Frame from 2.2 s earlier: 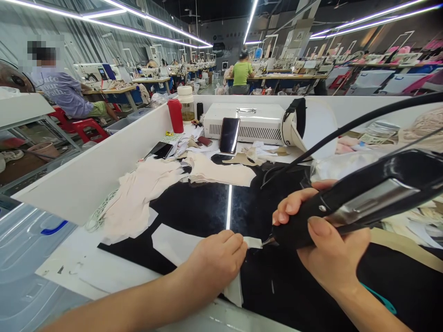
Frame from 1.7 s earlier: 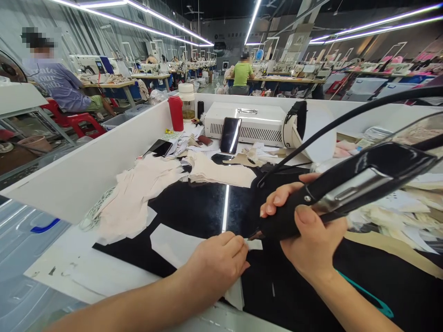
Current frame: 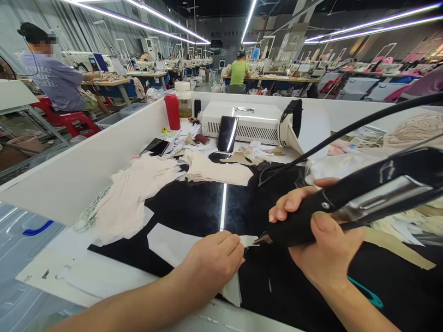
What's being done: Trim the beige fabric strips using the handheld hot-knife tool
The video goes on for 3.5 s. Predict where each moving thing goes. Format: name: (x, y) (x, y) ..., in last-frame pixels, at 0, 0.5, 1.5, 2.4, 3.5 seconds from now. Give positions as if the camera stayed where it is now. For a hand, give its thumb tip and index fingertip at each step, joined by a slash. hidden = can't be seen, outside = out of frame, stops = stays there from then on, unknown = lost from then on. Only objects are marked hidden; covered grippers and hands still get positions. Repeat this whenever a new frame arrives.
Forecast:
black handheld hot-knife tool: (360, 198) (357, 198) (356, 251) (359, 229) (355, 208)
beige fabric piece: (188, 247) (188, 246) (195, 239) stops
left hand: (243, 254)/(239, 260) (232, 247)/(243, 252) (242, 281)/(237, 262) (234, 283)/(235, 265) (228, 285)/(236, 263)
right hand: (304, 207)/(312, 188) (300, 206)/(309, 189) (306, 250)/(319, 220) (296, 238)/(306, 211) (289, 222)/(295, 197)

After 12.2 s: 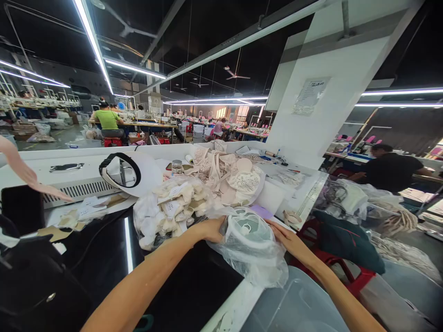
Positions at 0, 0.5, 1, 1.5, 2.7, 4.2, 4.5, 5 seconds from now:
translucent plastic bag: (258, 263) (249, 262) (245, 262) (251, 267) (251, 267) (255, 265) stops
left hand: (227, 246)/(227, 220) (229, 254)/(226, 220) (223, 245)/(229, 218) (239, 260)/(251, 257) (238, 263)/(249, 256) (234, 223)/(237, 215) (227, 223)/(238, 212) (228, 222)/(240, 213)
right hand: (263, 225)/(262, 221) (266, 265)/(264, 259) (259, 250)/(262, 247) (255, 246)/(259, 241) (254, 249)/(258, 241) (276, 266)/(273, 241) stops

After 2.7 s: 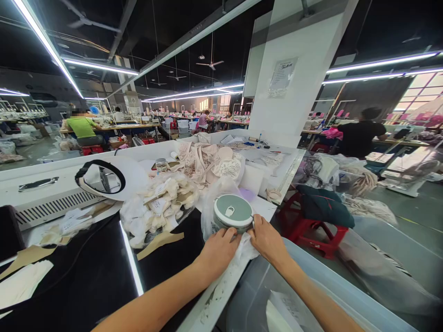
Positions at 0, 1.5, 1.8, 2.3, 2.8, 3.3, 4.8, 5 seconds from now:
round green lidded lunch container: (233, 215) (241, 217) (241, 218) (241, 218) (242, 219) (238, 217) stops
translucent plastic bag: (242, 246) (246, 243) (246, 243) (247, 244) (247, 244) (252, 246) stops
left hand: (230, 245)/(239, 236) (224, 210)/(225, 202) (217, 211)/(226, 200) (218, 210)/(228, 200) (224, 206)/(221, 200) (233, 237)/(235, 234) (238, 234)/(217, 213) (237, 233)/(217, 213)
right hand: (245, 229)/(248, 222) (264, 240)/(260, 219) (264, 240)/(260, 220) (263, 239)/(260, 220) (264, 237)/(262, 216) (268, 225)/(256, 211) (252, 220)/(252, 212) (252, 219)/(252, 211)

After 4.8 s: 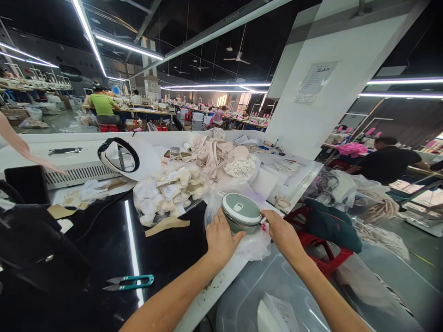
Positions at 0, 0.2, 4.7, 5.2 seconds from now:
left hand: (240, 232)/(222, 209) (239, 231)/(222, 209) outside outside

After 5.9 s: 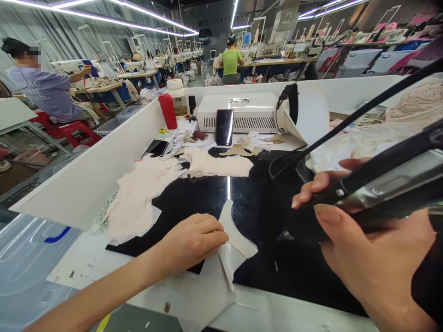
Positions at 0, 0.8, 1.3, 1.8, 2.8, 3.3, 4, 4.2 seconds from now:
black handheld hot-knife tool: (377, 189) (348, 219) (369, 214) (369, 215) (361, 216) (354, 212) (350, 208) (336, 201)
beige fabric piece: (225, 258) (228, 257) (230, 235) (227, 230) stops
left hand: (223, 239)/(225, 242) (222, 252)/(230, 251) (245, 264)/(250, 262) (247, 258)/(251, 257) (243, 256)/(248, 250) (246, 259)/(249, 249) stops
right hand: (307, 193)/(337, 168) (303, 225)/(319, 198) (302, 223)/(318, 196) (301, 220)/(319, 195) (304, 223)/(319, 194) (298, 217)/(315, 192) (292, 209)/(311, 188) (282, 204)/(299, 185)

